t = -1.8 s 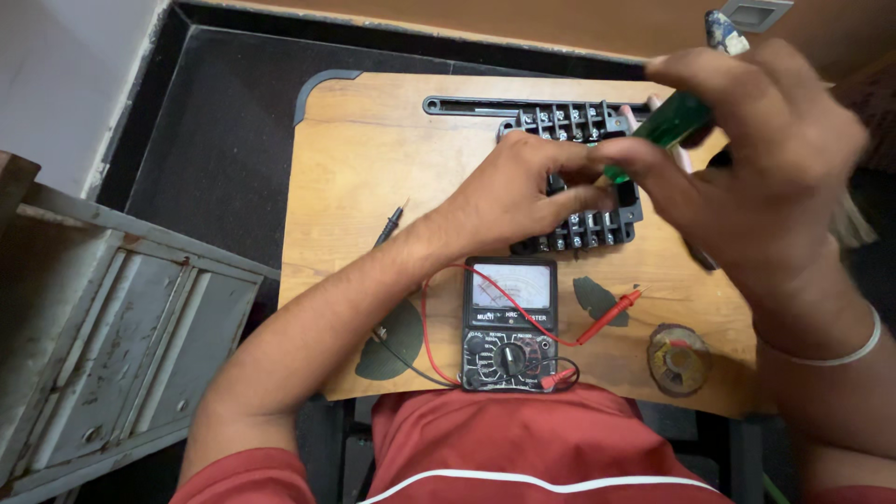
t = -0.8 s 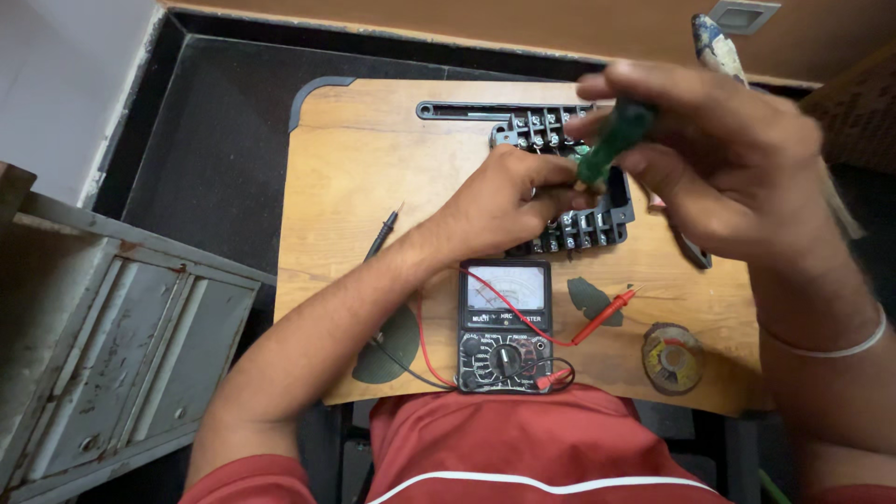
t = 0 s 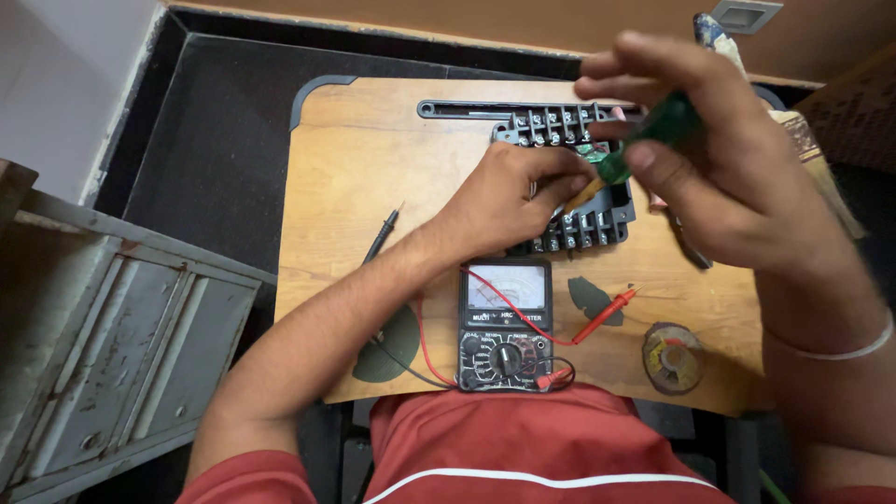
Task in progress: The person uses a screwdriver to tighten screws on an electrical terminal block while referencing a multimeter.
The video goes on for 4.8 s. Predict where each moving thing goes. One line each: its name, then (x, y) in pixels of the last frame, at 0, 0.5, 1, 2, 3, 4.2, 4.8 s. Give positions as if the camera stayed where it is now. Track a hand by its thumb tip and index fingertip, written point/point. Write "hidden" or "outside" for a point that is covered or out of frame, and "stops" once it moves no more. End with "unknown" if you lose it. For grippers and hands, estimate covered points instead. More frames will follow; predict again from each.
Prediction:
green-handled screwdriver: (623, 160) (606, 156) (603, 158) (615, 152) (611, 151) (620, 180) (609, 165)
left hand: (578, 182)/(589, 177) (589, 196)/(590, 188) (584, 198)/(597, 186) (600, 195)/(597, 184) (590, 189)/(600, 178) (539, 247)/(539, 118) (528, 250)/(528, 111)
right hand: (627, 151)/(634, 81) (624, 133)/(632, 51) (608, 146)/(610, 80) (607, 139)/(628, 67) (574, 162)/(611, 72) (718, 54)/(668, 131) (679, 41)/(640, 110)

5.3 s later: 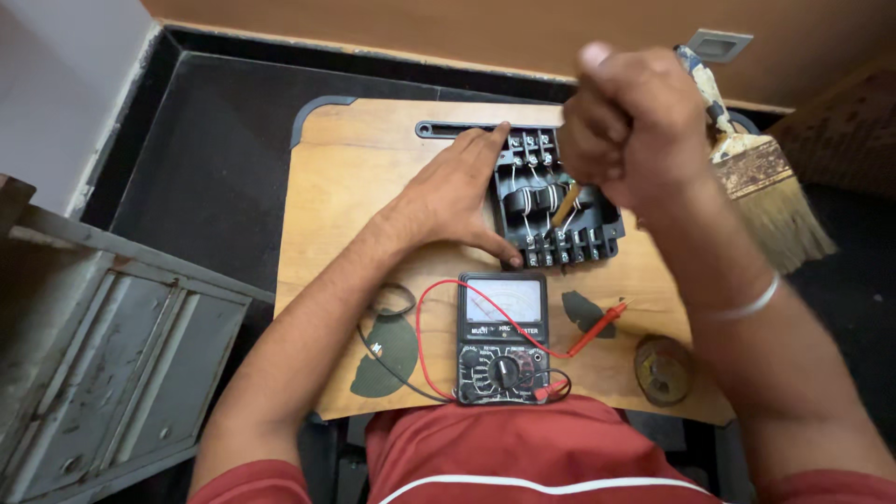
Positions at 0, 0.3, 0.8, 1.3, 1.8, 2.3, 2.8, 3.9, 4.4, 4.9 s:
green-handled screwdriver: (588, 168) (586, 179) (582, 201) (598, 195) (614, 198) (659, 206) (639, 225) (623, 231) (643, 210) (616, 206)
left hand: (512, 265)/(500, 122) (517, 265)/(504, 128) (518, 262)/(501, 128) (519, 261)/(503, 128) (516, 269)/(501, 127) (533, 254)/(528, 236) (529, 248)/(524, 238) (532, 220)/(567, 177) (496, 273)/(527, 149) (501, 268)/(529, 153)
right hand: (611, 63)/(634, 132) (593, 188)/(641, 218) (594, 110)/(628, 164) (648, 85)/(650, 179) (726, 105)/(710, 180) (824, 117)/(777, 181) (758, 171)/(740, 232) (718, 189)/(729, 242) (788, 130)/(750, 206) (731, 132)/(712, 199)

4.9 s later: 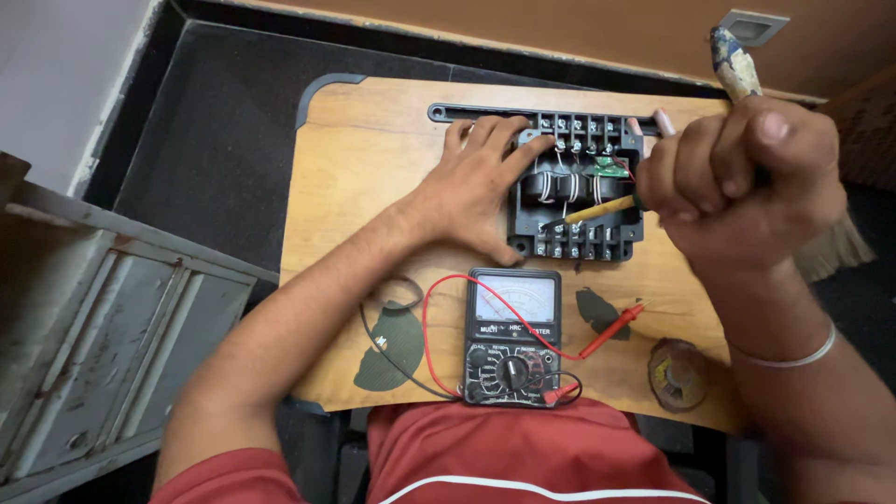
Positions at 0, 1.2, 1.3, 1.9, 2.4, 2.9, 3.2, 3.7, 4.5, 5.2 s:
green-handled screwdriver: (640, 199) (589, 179) (590, 170) (598, 167) (600, 155) (602, 147) (605, 144) (607, 139) (609, 146) (590, 135)
left hand: (511, 258)/(546, 138) (545, 219)/(572, 150) (564, 216)/(578, 164) (589, 211)/(605, 186) (596, 202)/(602, 182) (588, 202)/(593, 181) (592, 189)/(615, 172) (594, 201)/(589, 182) (588, 201)/(593, 184) (595, 196)/(571, 171)
right hand: (776, 120)/(746, 194) (592, 150)/(622, 116) (640, 167)/(597, 138) (662, 171)/(589, 120) (646, 149)/(602, 99) (621, 181)/(609, 56) (637, 140)/(590, 72) (627, 168)/(628, 55) (624, 173)/(628, 50) (648, 168)/(645, 46)

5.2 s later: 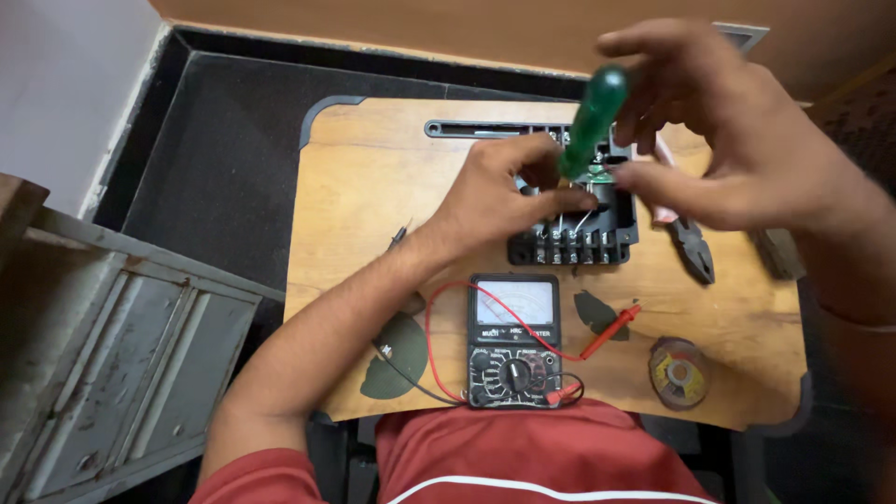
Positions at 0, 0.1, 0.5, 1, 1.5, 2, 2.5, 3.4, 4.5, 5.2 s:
green-handled screwdriver: (581, 147) (565, 134) (469, 83) (448, 79) (467, 99) (479, 112) (485, 117) (519, 135) (523, 114) (526, 109)
small metal terminal screw: hidden hidden hidden hidden (659, 233) (646, 243) (635, 252) stops
left hand: (588, 204)/(565, 181) (579, 192)/(561, 174) (506, 127)/(487, 120) (480, 104)/(464, 107) (489, 121)/(471, 138) (489, 134)/(472, 152) (495, 140)/(479, 156) (540, 189)/(499, 163) (524, 159)/(501, 136) (538, 133)/(517, 147)
right hand: (634, 176)/(624, 66) (613, 162)/(603, 121) (560, 238)/(558, 226) (561, 239)/(554, 232) (667, 246)/(655, 230) (675, 257)/(666, 245) (677, 248)/(673, 222) (549, 240)/(542, 218) (554, 265)/(542, 223) (564, 271)/(550, 214)

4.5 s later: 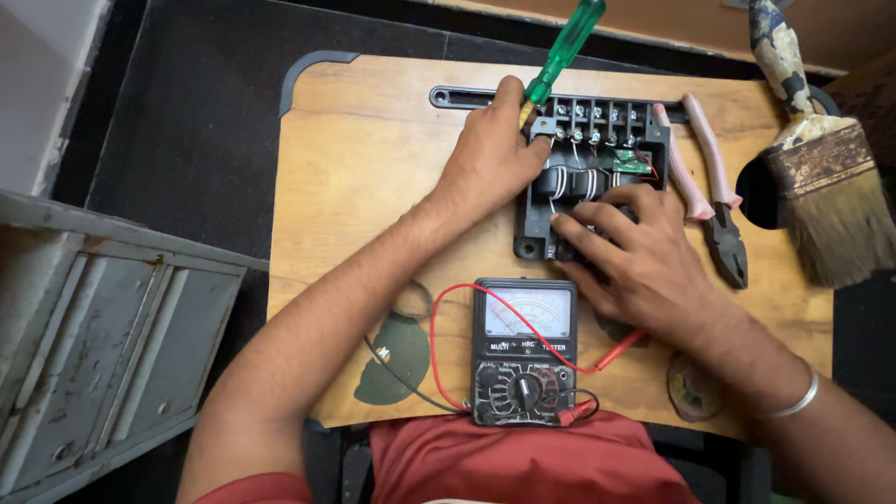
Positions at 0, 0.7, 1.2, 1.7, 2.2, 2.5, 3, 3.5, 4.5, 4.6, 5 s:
green-handled screwdriver: (542, 84) (546, 80) (704, 147) (682, 160) (671, 193) (675, 167) (652, 131) (665, 144) (604, 104) (599, 100) (614, 111)
left hand: (539, 138)/(513, 110) (560, 111)/(533, 124) (535, 291)/(569, 150) (529, 269)/(549, 125) (538, 261)/(562, 120) (539, 254)/(557, 123) (535, 260)/(557, 123) (543, 260)/(555, 124) (539, 269)/(556, 124) stops
right hand: (566, 266)/(557, 221) (578, 280)/(567, 213) outside/(842, 77) (884, 66)/(810, 116) (755, 157)/(681, 196) (644, 168)/(661, 195) (560, 164)/(565, 184) (882, 52)/(722, 81) unknown

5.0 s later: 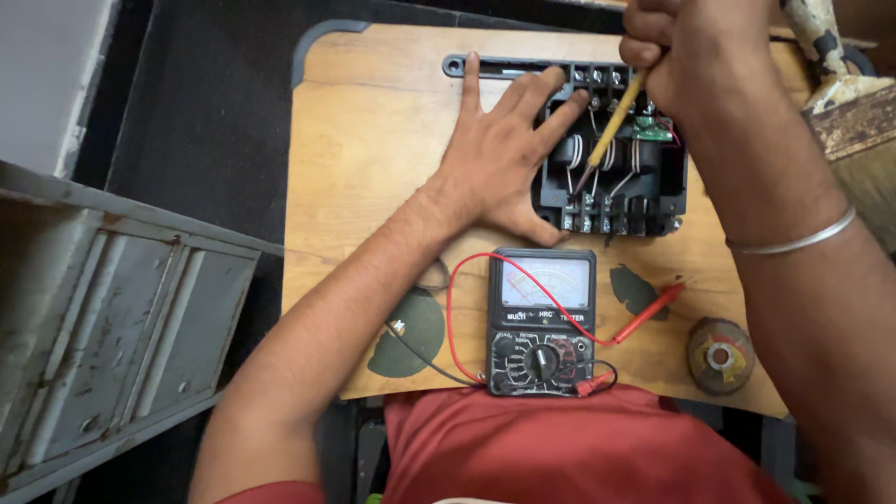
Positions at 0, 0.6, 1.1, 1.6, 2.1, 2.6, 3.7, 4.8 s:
green-handled screwdriver: (640, 77) (661, 81) (669, 124) (650, 242) (680, 167) (672, 206) (778, 250) (673, 165)
left hand: (555, 242)/(575, 91) (552, 242)/(577, 90) (550, 236)/(575, 93) (549, 241)/(574, 97) (551, 238)/(577, 92) (549, 241)/(578, 94) (561, 248)/(591, 90) (579, 144)/(587, 131)
right hand: outside outside/(729, 7) (832, 9)/(714, 86) (795, 238)/(688, 258) (869, 75)/(732, 166) (846, 166)/(725, 221) (684, 246)/(694, 224) (592, 193)/(591, 185)

